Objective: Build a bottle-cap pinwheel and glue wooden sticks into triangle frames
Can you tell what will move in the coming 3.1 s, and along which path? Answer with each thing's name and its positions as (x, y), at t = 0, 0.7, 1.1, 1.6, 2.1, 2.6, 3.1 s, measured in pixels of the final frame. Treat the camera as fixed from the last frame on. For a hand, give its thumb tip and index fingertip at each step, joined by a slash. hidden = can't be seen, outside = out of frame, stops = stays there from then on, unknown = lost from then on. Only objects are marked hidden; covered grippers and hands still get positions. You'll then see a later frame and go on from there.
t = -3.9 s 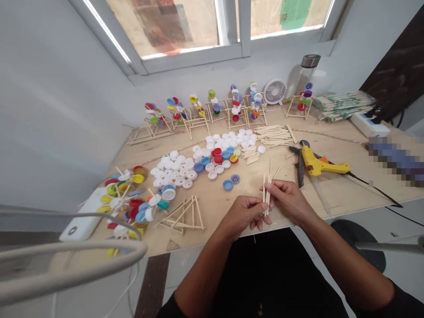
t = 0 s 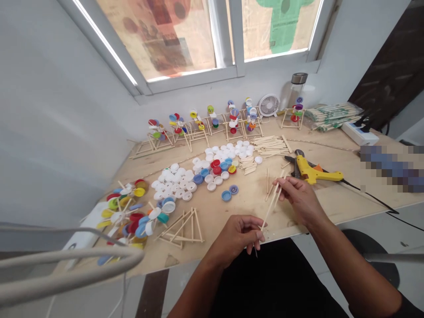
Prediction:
small bunch of wooden sticks: (272, 204) (288, 208) (272, 205) (245, 208) (241, 212) stops
left hand: (266, 236)/(265, 228) (260, 169)/(265, 166) (260, 203)/(265, 208) (245, 223)/(248, 232) (237, 223)/(236, 228) (237, 220)/(239, 222) (236, 222)/(240, 224)
right hand: (278, 180)/(274, 184) (287, 199)/(281, 205) (270, 198)/(270, 209) (239, 205)/(248, 217) (246, 209)/(250, 211) (250, 224)/(252, 222) (251, 221)/(252, 226)

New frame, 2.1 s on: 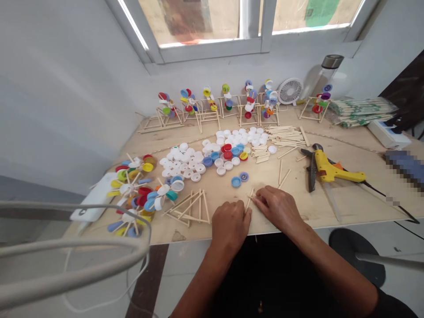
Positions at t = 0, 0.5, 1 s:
right hand: (256, 198)/(260, 201) (259, 212)/(261, 212) (260, 210)/(261, 215)

